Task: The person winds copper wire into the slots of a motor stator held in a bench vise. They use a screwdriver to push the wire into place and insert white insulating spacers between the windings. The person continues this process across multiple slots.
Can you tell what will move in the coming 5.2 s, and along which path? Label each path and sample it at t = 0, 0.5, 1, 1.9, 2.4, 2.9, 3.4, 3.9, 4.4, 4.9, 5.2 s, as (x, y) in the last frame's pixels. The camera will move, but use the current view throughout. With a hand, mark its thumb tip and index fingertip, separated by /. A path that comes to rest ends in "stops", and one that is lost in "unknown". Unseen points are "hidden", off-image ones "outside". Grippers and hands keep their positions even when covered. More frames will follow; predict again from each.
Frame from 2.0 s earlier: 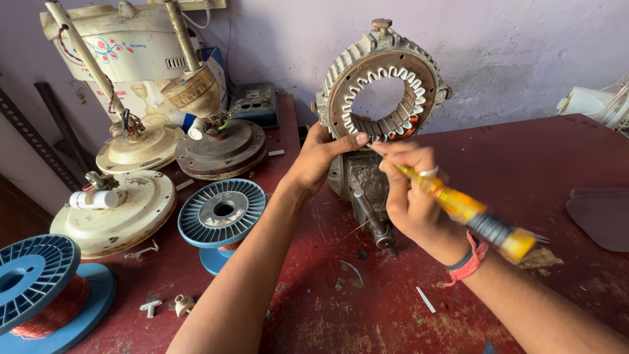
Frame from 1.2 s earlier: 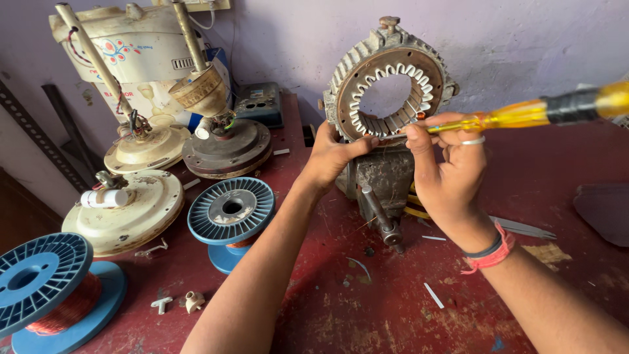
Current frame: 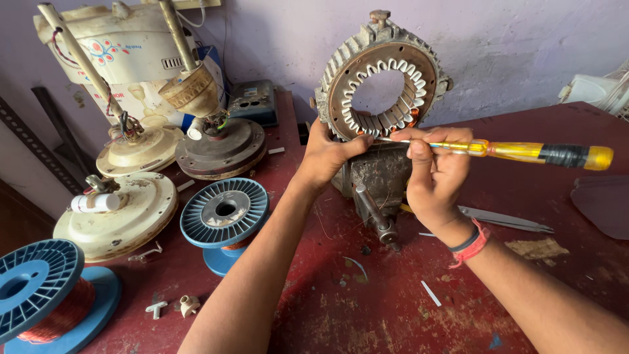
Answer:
yellow-handled screwdriver: (491, 148) (505, 138) (513, 135) (489, 182) (409, 196) (417, 193) (581, 127) (480, 150) (467, 143) stops
thin copper wire strand: (357, 224) (357, 224) (357, 224) (357, 224) (357, 224) (357, 224) (357, 224) (366, 199) (376, 175) (385, 150) (396, 159)
left hand: (370, 140)/(362, 113) (369, 140)/(361, 117) (368, 140)/(360, 118) (367, 138)/(356, 116) (367, 138)/(356, 114) (370, 144)/(359, 111) (372, 137)/(351, 114) (377, 144)/(368, 115) (364, 123)/(337, 80) (340, 135)/(363, 124) (367, 155)/(398, 149)
right hand: (416, 142)/(430, 141) (422, 136)/(432, 128) (426, 130)/(438, 123) (405, 147)/(421, 144) (385, 142)/(388, 137) (384, 142)/(389, 146) (512, 99)/(500, 132) (458, 162)/(472, 163) (457, 146)/(470, 142) (388, 169)/(404, 154) (394, 171)/(401, 162)

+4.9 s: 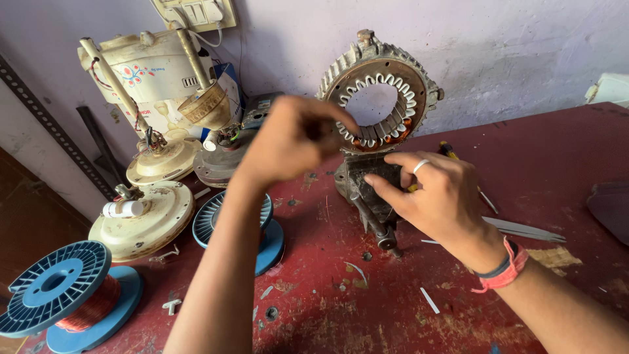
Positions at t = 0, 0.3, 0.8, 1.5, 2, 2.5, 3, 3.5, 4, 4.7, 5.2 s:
thin copper wire strand: (366, 159) (380, 167) (386, 176) (385, 174) (385, 168) (384, 165) (384, 165) (384, 165) (381, 176) (340, 237) (342, 256)
left hand: (326, 146)/(347, 135) (353, 164)/(383, 158) (362, 163)/(385, 159) (369, 162)/(379, 163) (294, 110)/(272, 83) (353, 151)/(332, 99) (368, 151)/(348, 114) (366, 150)/(358, 128) (365, 150)/(351, 130) stops
right hand: (372, 177)/(388, 163) (380, 179)/(386, 169) (392, 183)/(417, 191) (386, 181)/(398, 180) (389, 175)/(398, 178) (389, 173)/(399, 178) (388, 174)/(396, 178) (389, 174)/(397, 179) (386, 183)/(395, 188) (322, 302)/(328, 298) outside

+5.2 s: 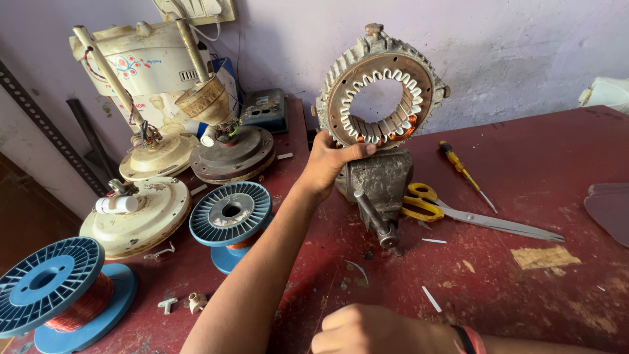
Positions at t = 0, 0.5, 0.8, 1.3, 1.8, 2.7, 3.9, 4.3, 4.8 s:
thin copper wire strand: (342, 256) (353, 247) (351, 251) (363, 196) (349, 240) (405, 136) (398, 179) (357, 215) (379, 149)
left hand: (369, 148)/(352, 129) (358, 143)/(357, 114) (371, 146)/(362, 117) (375, 148)/(366, 122) (381, 151)/(371, 123) (370, 161)/(359, 117) (377, 154)/(366, 123) (366, 130)/(363, 119) (366, 142)/(363, 128)
right hand: outside (375, 222)/(379, 224) (380, 183)/(367, 167) (372, 192)/(373, 190) (351, 240)/(351, 239) (409, 135)/(419, 137) (398, 186)/(411, 194) (370, 229)/(367, 219) (399, 162)/(394, 151)

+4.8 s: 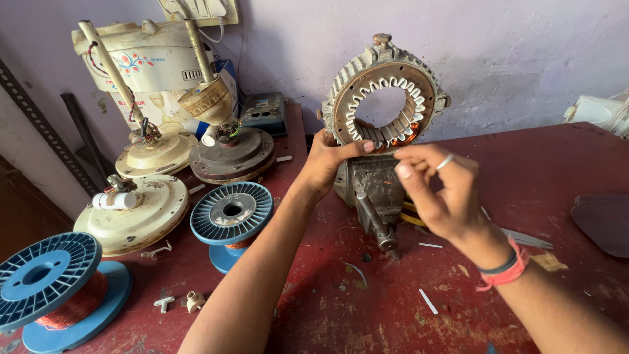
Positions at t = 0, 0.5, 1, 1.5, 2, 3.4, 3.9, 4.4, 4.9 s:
thin copper wire strand: (385, 153) (359, 161) (381, 157) (376, 202) (363, 212) (376, 144) (368, 140) (373, 141) (376, 144)
left hand: (370, 146)/(367, 133) (369, 147)/(367, 128) (372, 148)/(364, 122) (373, 147)/(365, 117) (385, 156)/(370, 113) (371, 147)/(366, 122) (358, 134)/(359, 113) stops
right hand: (405, 166)/(399, 156) (360, 163)/(387, 166) (388, 161)/(392, 163) (381, 232)/(384, 236) (360, 243)/(364, 242) (385, 148)/(374, 133) (381, 139)/(367, 111) (379, 141)/(376, 120) (388, 147)/(382, 128)

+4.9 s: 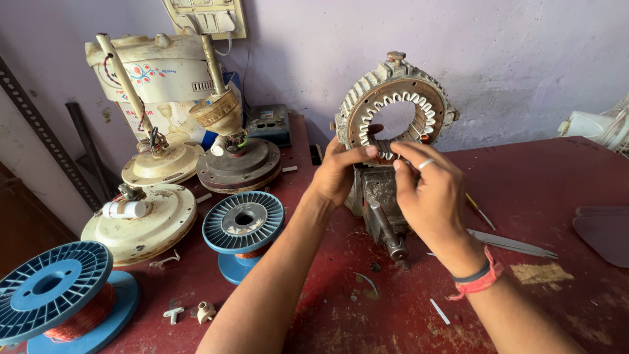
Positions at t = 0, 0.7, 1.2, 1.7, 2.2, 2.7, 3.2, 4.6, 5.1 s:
thin copper wire strand: (390, 157) (376, 158) (375, 158) (381, 161) (378, 159) (376, 163) (391, 165) (396, 171) (396, 178)
left hand: (370, 148)/(370, 129) (311, 112)/(366, 114) (319, 112)/(369, 125) (317, 116)/(365, 124) (325, 124)/(363, 129) (350, 163)/(366, 143) (376, 162)/(372, 145) (381, 167)/(378, 150) (382, 168)/(381, 152)
right hand: (401, 160)/(396, 142) (374, 158)/(397, 133) (374, 161)/(393, 140) (382, 166)/(389, 153) (381, 163)/(383, 156) (378, 170)/(382, 159) (394, 173)/(400, 158) (406, 173)/(402, 166) (404, 178)/(402, 179)

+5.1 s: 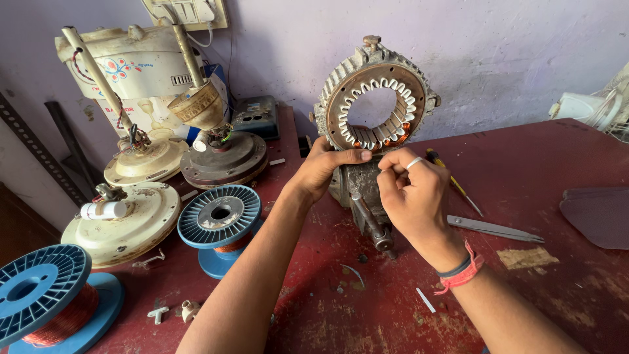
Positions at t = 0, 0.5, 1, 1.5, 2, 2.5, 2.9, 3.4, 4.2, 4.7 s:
thin copper wire strand: (378, 167) (377, 173) (376, 174) (373, 177) (375, 171) (373, 178) (378, 166) (369, 151) (376, 161) (368, 154)
left hand: (365, 157)/(365, 140) (365, 156)/(364, 139) (365, 157)/(365, 139) (364, 156)/(362, 134) (365, 156)/(363, 137) (365, 156)/(364, 138) (360, 148)/(348, 125) (358, 143)/(356, 122) (358, 144)/(357, 124) (358, 147)/(358, 130)
right hand: (387, 166)/(384, 167) (387, 171)/(388, 177) (385, 173)/(388, 180) (380, 177)/(382, 184) (381, 172)/(380, 173) (378, 181)/(382, 186) (385, 170)/(385, 172) (376, 162)/(375, 147) (381, 162)/(386, 164) (374, 165)/(370, 148)

